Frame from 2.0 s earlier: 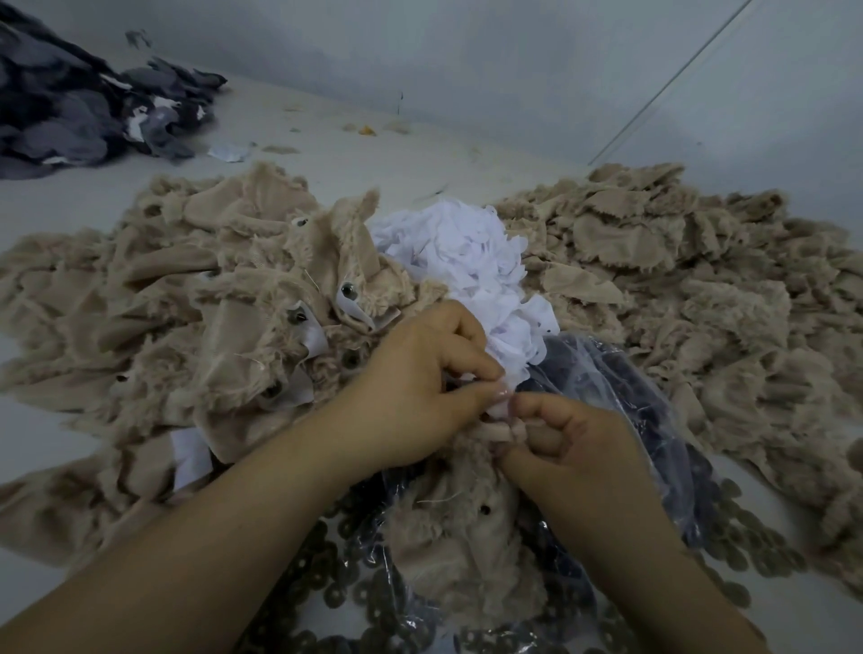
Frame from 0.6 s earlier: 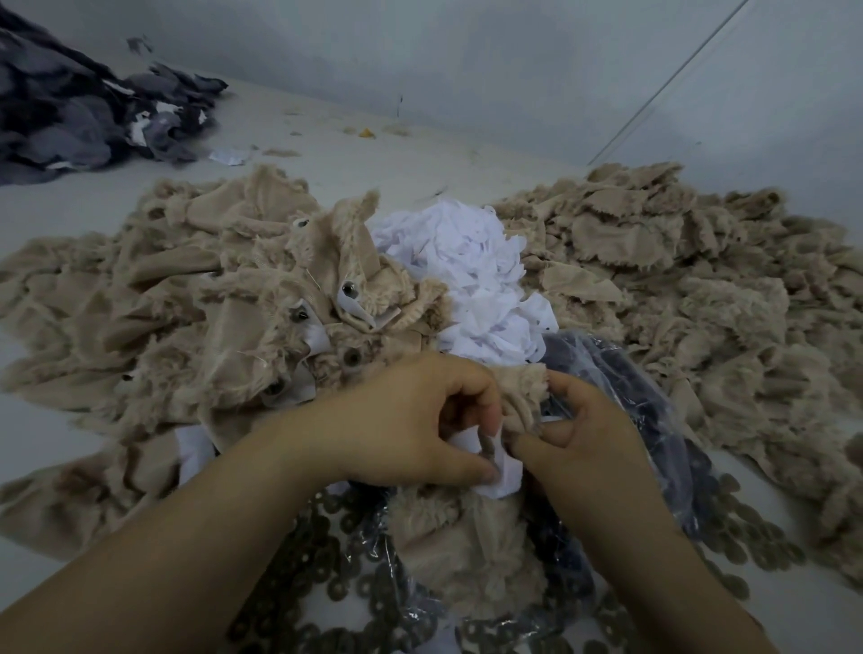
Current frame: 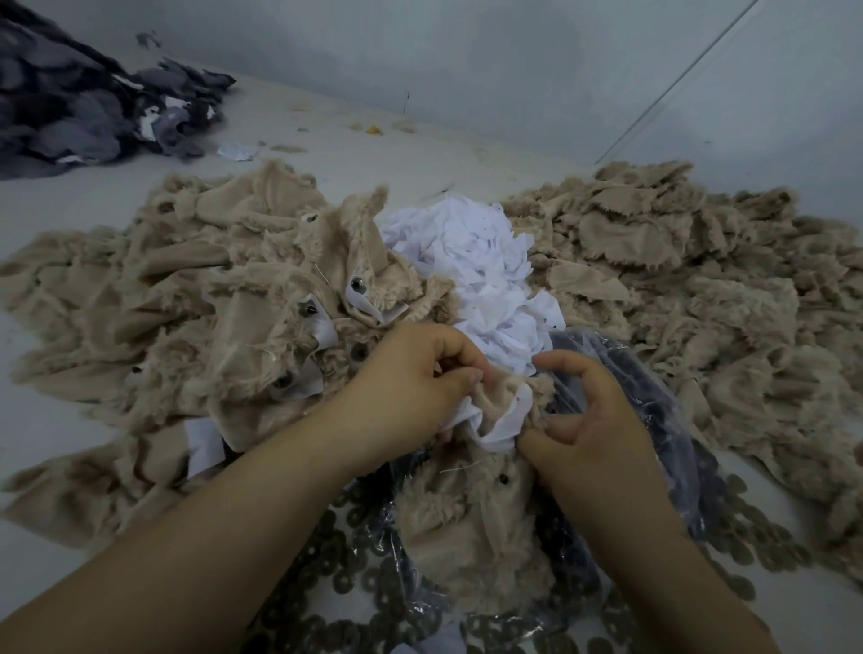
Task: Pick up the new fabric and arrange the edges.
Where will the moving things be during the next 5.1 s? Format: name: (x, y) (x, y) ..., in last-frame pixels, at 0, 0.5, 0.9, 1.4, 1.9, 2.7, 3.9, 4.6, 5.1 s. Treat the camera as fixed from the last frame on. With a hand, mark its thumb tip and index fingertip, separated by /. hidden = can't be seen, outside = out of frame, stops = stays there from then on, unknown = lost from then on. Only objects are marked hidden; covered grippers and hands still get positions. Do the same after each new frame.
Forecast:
beige plush fabric piece: (475, 506) (475, 498) (492, 495) (478, 534) (479, 574) (479, 560) (463, 545) (461, 517) (461, 515)
white fabric strip with holes: (499, 429) (480, 422) (489, 446) (484, 449) (502, 494) (497, 490) (481, 494) (477, 511) (478, 517)
white fabric strip: (461, 415) (426, 399) (347, 607) outside stops
left hand: (467, 366)/(487, 385) (441, 357)/(449, 366) (435, 531)/(433, 538) (487, 483)/(464, 472) (492, 455)/(491, 493) (493, 464)/(487, 469) (467, 425)/(461, 443) (453, 416)/(453, 436) (451, 417)/(447, 442)
right hand: (511, 419)/(531, 364) (517, 431)/(514, 431) (524, 427)/(508, 424) (492, 429)/(485, 401) (481, 423)/(495, 393) (487, 420)/(497, 393) (473, 422)/(475, 407) (466, 441)/(467, 413) (467, 435)/(473, 417)

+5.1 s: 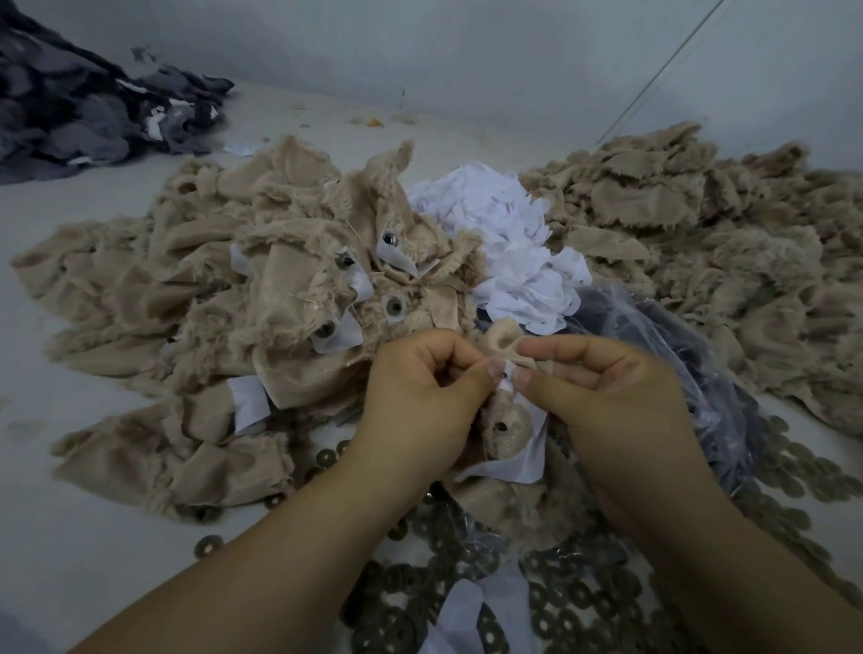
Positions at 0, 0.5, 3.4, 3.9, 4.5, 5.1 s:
white fabric strip with holes: (530, 452) (548, 455) hidden hidden (549, 437) (539, 431)
small plastic washer: hidden hidden hidden hidden (567, 355) (518, 367)
left hand: (494, 360)/(492, 383) (493, 366)/(510, 350) unknown

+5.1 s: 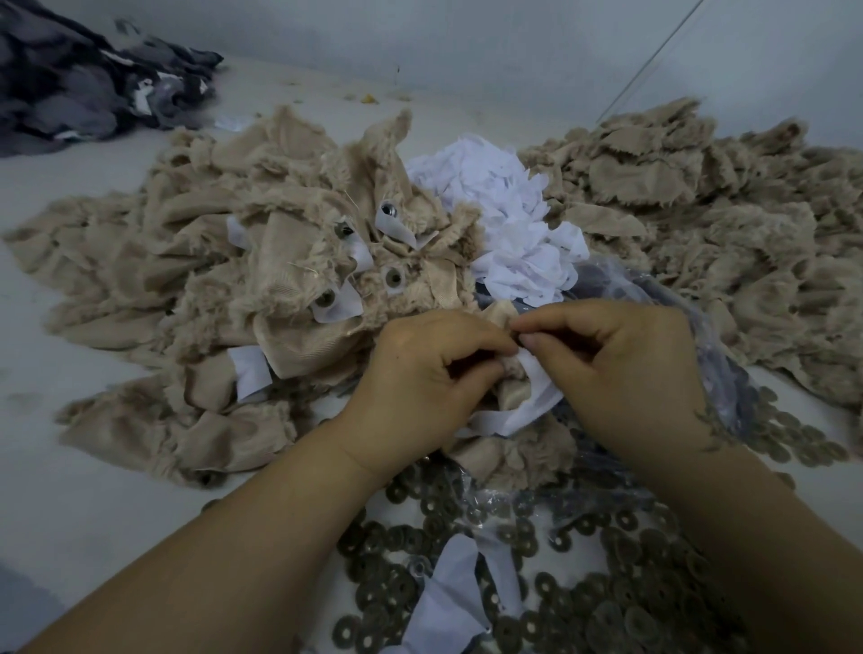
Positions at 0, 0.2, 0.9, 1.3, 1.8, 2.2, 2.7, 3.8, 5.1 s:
beige plush fabric piece: (512, 425) (511, 422) (511, 425) (506, 415) (497, 419) (496, 412) (507, 410) (498, 398) (514, 381)
white fabric strip with holes: (537, 398) (517, 379) (504, 385) (505, 363) (508, 376) (514, 341) (524, 324) (488, 302) (547, 374)
small plastic washer: (516, 336) (510, 334) (499, 341) hidden hidden hidden hidden hidden hidden
left hand: (497, 353)/(509, 342) (488, 344)/(499, 329) (486, 339)/(485, 343) (476, 321)/(476, 315) (481, 313)/(494, 310) (497, 319)/(479, 346) (506, 331)/(500, 315) (455, 291)/(460, 316) (526, 348)/(486, 347)
right hand: (528, 332)/(507, 316) (521, 332)/(502, 316) (505, 345)/(501, 319) (531, 300)/(538, 327) (504, 346)/(470, 347) (507, 342)/(476, 341) (522, 322)/(487, 331) (505, 356)/(503, 324) (517, 309)/(447, 347)

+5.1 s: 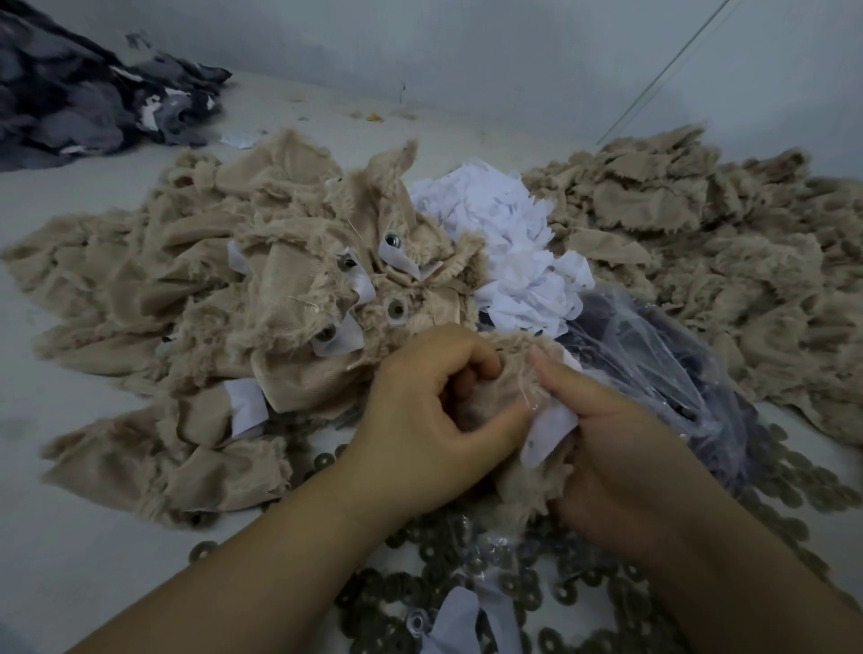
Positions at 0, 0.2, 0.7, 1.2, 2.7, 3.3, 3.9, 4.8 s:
beige plush fabric piece: (519, 425) (511, 426) (507, 430) (513, 442) (522, 437) (514, 446) (517, 444) (524, 450)
white fabric strip with holes: (553, 418) (551, 392) (545, 394) (537, 388) (563, 393) (562, 359) stops
left hand: (531, 391)/(490, 387) (510, 363)/(488, 379) (508, 363)/(495, 382) (502, 350)/(479, 391) (514, 348)/(493, 389) (488, 337)/(489, 377) (490, 346)/(498, 374) (496, 359)/(484, 383)
right hand: (523, 350)/(449, 384) (524, 350)/(468, 361) (530, 347)/(478, 345) (521, 363)/(481, 370) (526, 354)/(477, 371) (518, 361)/(471, 364) (518, 350)/(468, 351) (523, 365)/(458, 360)

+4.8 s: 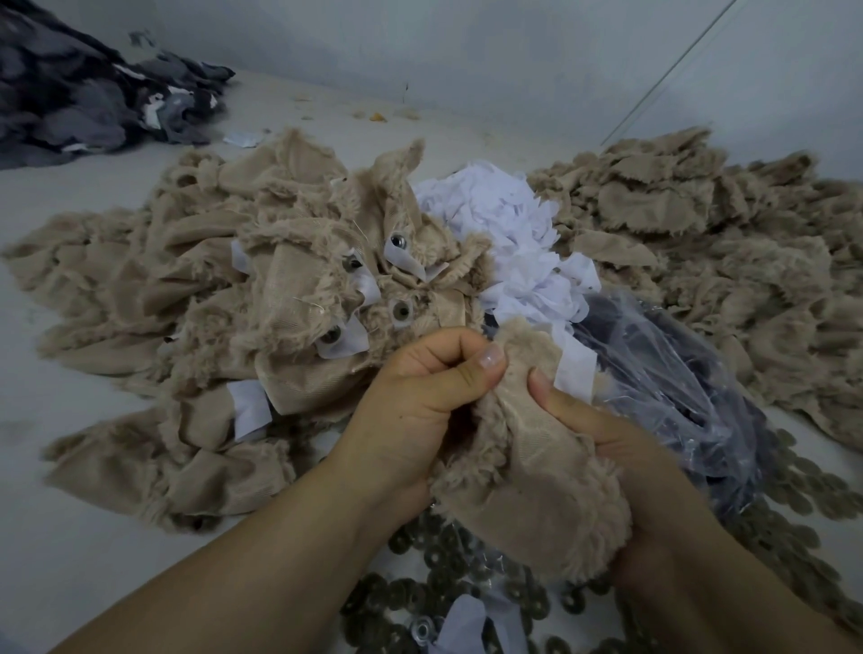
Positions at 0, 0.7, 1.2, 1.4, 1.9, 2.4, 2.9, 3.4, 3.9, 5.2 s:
beige plush fabric piece: (533, 456) (526, 440) (525, 464) (522, 470) (526, 465) (524, 461) (525, 463) (527, 474) (538, 477) (528, 502)
white fabric strip with holes: (574, 367) (567, 340) (550, 381) (547, 388) (547, 392) (557, 392) (550, 391) (543, 398) (532, 385) (541, 414)
left hand: (504, 362)/(493, 387) (499, 349)/(499, 374) (501, 367)/(482, 402) (511, 359)/(488, 395) (495, 359)/(488, 389) (494, 360)/(488, 389) (500, 358)/(492, 394) (521, 381)/(508, 404) (520, 388)/(503, 408) (520, 389)/(531, 382)
right hand: (533, 370)/(465, 363) (535, 353)/(475, 362) (543, 366)/(479, 359) (546, 381)/(491, 358) (518, 375)/(470, 374) (521, 408)/(501, 380) (529, 410)/(507, 375) (519, 397)/(509, 368) (550, 344)/(527, 335) (530, 389)/(535, 359)

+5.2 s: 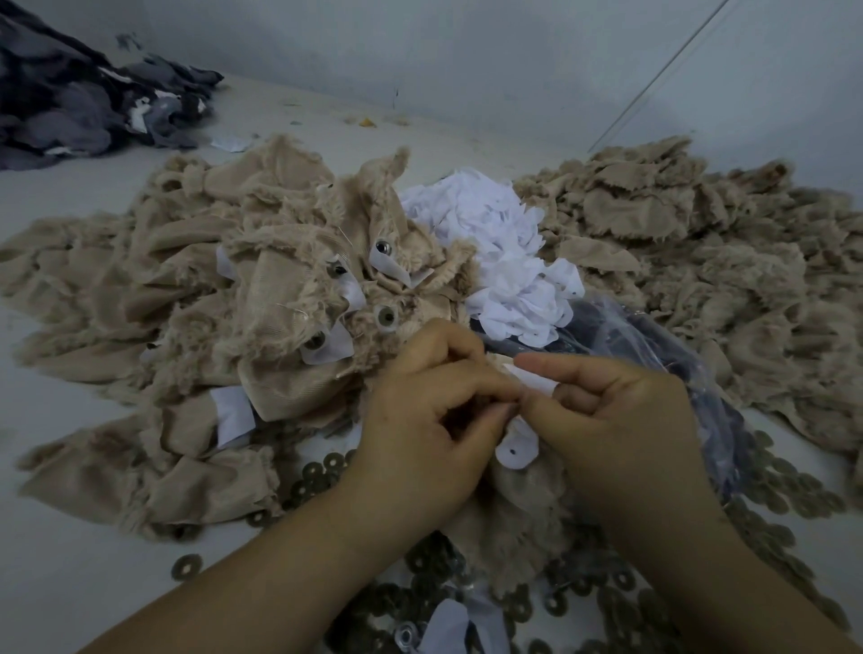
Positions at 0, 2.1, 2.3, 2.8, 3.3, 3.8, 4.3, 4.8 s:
beige plush fabric piece: (510, 506) (515, 489) (526, 488) (542, 492) (518, 476) (523, 487) (528, 489) (521, 453)
white fabric strip with holes: (523, 418) (579, 435) (586, 430) (568, 421) (548, 368) (516, 374) (507, 378) (520, 363)
small plastic washer: hidden hidden hidden (593, 337) (525, 394) (529, 409) (521, 407) (512, 385)
left hand: (503, 394)/(513, 387) (508, 429)/(534, 428) (509, 431)/(540, 436) (533, 444)/(543, 455) (511, 411)/(503, 397) (513, 414)/(519, 385) (495, 407)/(485, 418) (490, 384)/(478, 366)
right hand: (513, 393)/(516, 363) (573, 518)/(565, 524) (558, 422)/(544, 420) (595, 342)/(607, 299) (527, 399)/(511, 396) (535, 430)/(501, 426) (524, 435)/(499, 433) (560, 349)/(530, 395)

